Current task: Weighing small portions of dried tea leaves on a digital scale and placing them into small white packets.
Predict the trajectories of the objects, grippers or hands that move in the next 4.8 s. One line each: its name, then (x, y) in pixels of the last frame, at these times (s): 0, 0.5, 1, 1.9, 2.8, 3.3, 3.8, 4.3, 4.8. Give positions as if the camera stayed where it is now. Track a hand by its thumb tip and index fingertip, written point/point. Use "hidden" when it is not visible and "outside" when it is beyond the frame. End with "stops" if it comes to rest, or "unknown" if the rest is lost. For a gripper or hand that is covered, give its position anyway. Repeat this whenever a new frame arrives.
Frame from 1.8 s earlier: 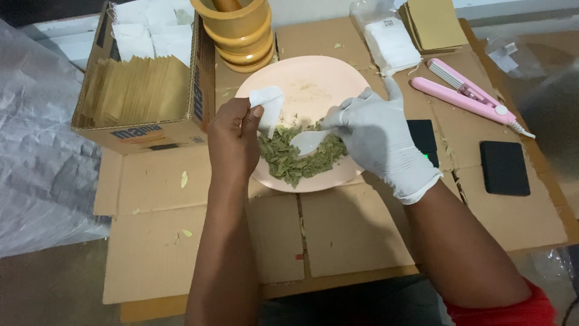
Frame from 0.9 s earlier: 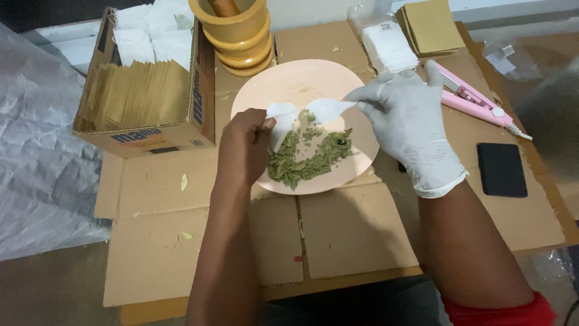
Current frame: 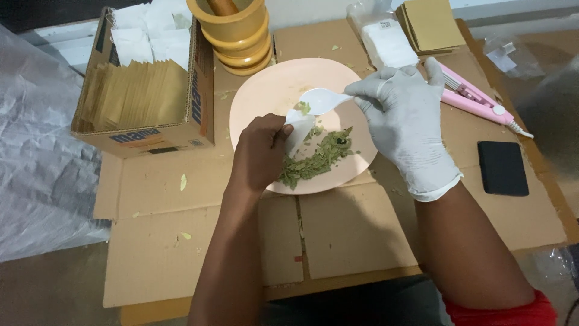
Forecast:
white tea bag packet: (299, 129) (299, 130) (300, 129) (276, 99) (314, 127) (320, 130) (341, 125) (444, 125) (429, 130)
white plastic spoon: (337, 99) (335, 100) (334, 101) (313, 146) stops
left hand: (285, 126)/(270, 144) (284, 126)/(269, 143) (283, 127)/(268, 144) (264, 107)/(270, 96) (311, 124)/(315, 112) (308, 127)/(313, 116) (325, 131)/(328, 127) (317, 131)/(319, 126) (314, 128)/(318, 124)
right hand: (357, 98)/(347, 92) (356, 99)/(346, 94) (353, 101)/(345, 96) (323, 123)/(317, 112) (323, 111)/(317, 113) (327, 113)/(322, 111) (349, 113)/(347, 98) (455, 110)/(442, 116) (429, 114)/(429, 99)

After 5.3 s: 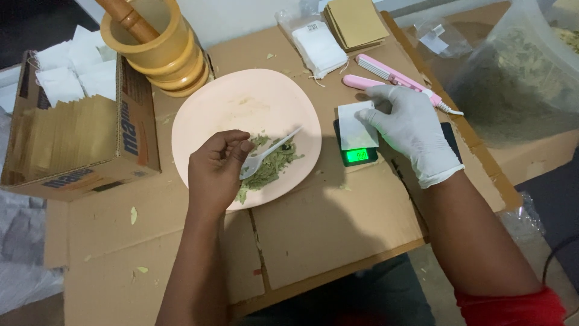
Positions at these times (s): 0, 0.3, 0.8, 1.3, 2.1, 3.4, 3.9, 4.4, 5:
white tea bag packet: (357, 125) (358, 127) (358, 127) (358, 127) (358, 127) (358, 127) (357, 127) (355, 131) (329, 148)
left hand: (245, 142)/(248, 136) (247, 141)/(247, 136) (244, 140)/(246, 135) (244, 139)/(246, 135) (245, 141)/(247, 136) (247, 141)/(247, 136) (247, 142)/(248, 136) (247, 142)/(247, 137) (288, 171)/(285, 146)
right hand: (357, 115)/(365, 92) (363, 102)/(365, 84) (390, 88)/(390, 72) (391, 87)/(391, 74) (389, 87)/(390, 74) (375, 103)/(370, 90) (364, 102)/(358, 89) (361, 105)/(357, 92) (347, 129)/(341, 112)

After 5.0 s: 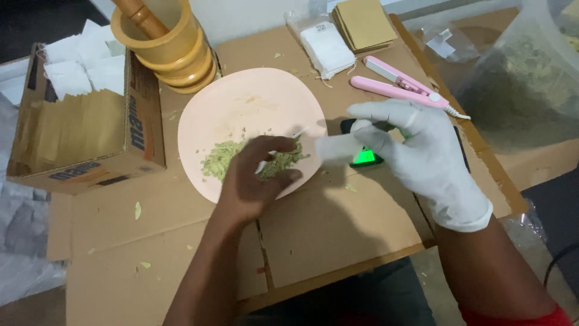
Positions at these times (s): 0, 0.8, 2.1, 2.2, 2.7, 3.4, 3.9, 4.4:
white tea bag packet: (337, 149) (318, 195) (322, 182) (337, 152) (364, 118) (361, 126) stops
left hand: (295, 171)/(292, 145) (300, 188)/(309, 179) (304, 183)/(308, 169) (301, 176)/(303, 161) (290, 164)/(292, 154) stops
right hand: (357, 129)/(351, 112) (393, 157)/(387, 146) (336, 173)/(327, 144) (352, 146)/(344, 113) (383, 104)/(359, 76) (382, 102)/(360, 72) (397, 88)/(385, 66) (398, 88)/(391, 72)

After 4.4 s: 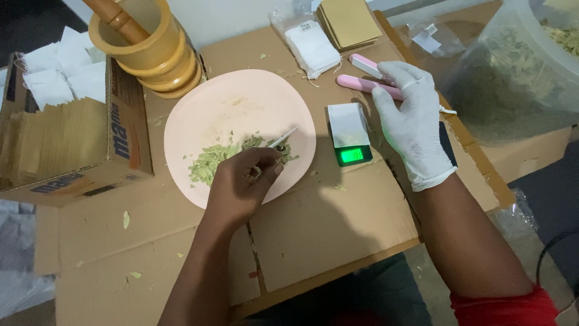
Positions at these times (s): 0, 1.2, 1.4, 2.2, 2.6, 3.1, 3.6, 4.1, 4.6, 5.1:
white tea bag packet: (347, 125) (347, 125) (347, 125) (347, 125) (347, 125) (346, 125) (303, 124) (204, 140) stops
white plastic spoon: (276, 142) (276, 142) (276, 142) (276, 142) (276, 142) (276, 142) (276, 142) (276, 142) (265, 156) (261, 123)
left hand: (278, 166)/(282, 158) (281, 169)/(280, 158) (281, 169)/(280, 157) (280, 169)/(280, 157) (279, 169)/(280, 157) (278, 167)/(278, 156) (264, 158)/(252, 130) (202, 140)/(198, 134) (198, 138)/(200, 132) (191, 139)/(195, 130)
right hand: (383, 86)/(375, 70) (374, 90)/(378, 63) (373, 90)/(377, 64) (351, 100)/(346, 83) (354, 102)/(349, 85) (352, 105)/(348, 87) (326, 110)/(314, 82) (255, 127)/(242, 113) (266, 151)/(269, 148) (282, 116)/(271, 119)

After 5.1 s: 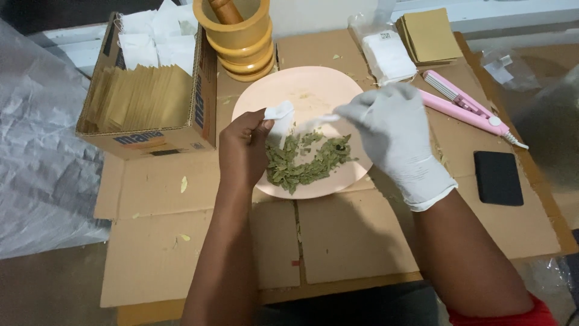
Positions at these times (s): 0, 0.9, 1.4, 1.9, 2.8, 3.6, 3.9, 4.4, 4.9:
white tea bag packet: (280, 121) (303, 124) (308, 121) (310, 121) (308, 119) (309, 121) (302, 112) (304, 115) (284, 107)
white plastic spoon: (321, 120) (332, 114) (336, 117) (337, 120) (333, 120) (333, 123) (330, 115) (332, 119) (330, 109)
left hand: (266, 121)/(270, 113) (289, 134)/(284, 101) (285, 128)/(280, 106) (287, 127)/(285, 109) (287, 122)/(282, 105) (286, 121)/(284, 104) (278, 119)/(275, 102) (280, 120)/(278, 103) (263, 114)/(257, 97)
right hand: (357, 116)/(346, 116) (361, 112)/(354, 115) (353, 116)/(341, 117) (352, 117)/(341, 115) (351, 118)/(340, 113) (348, 121)/(338, 116) (353, 115)/(342, 110) (351, 118)/(340, 113) (357, 111)/(348, 103)

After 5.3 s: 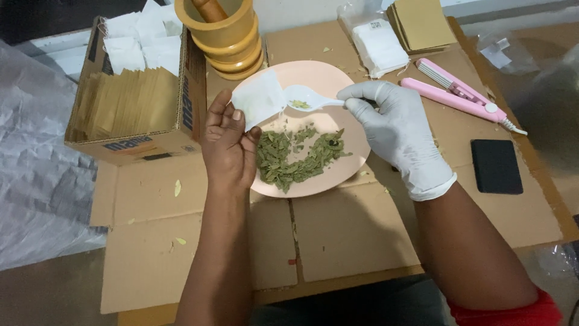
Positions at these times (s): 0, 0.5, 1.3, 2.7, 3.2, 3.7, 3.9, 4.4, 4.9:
white tea bag packet: (260, 98) (242, 95) (305, 116) (422, 140) (422, 131) (416, 133) stops
white plastic spoon: (321, 101) (332, 126) hidden (357, 121) stops
left hand: (237, 113)/(226, 95) (243, 113)/(230, 93) (288, 120)/(291, 104) (317, 138)/(324, 127) (318, 142)/(322, 131) stops
right hand: (348, 101)/(338, 94) (349, 121)/(347, 121) (323, 116)/(319, 109) (443, 141)/(439, 138) (437, 119)/(435, 117) (435, 119)/(437, 108) (449, 111)/(451, 98) (494, 108)/(495, 90) (494, 108)/(494, 91)

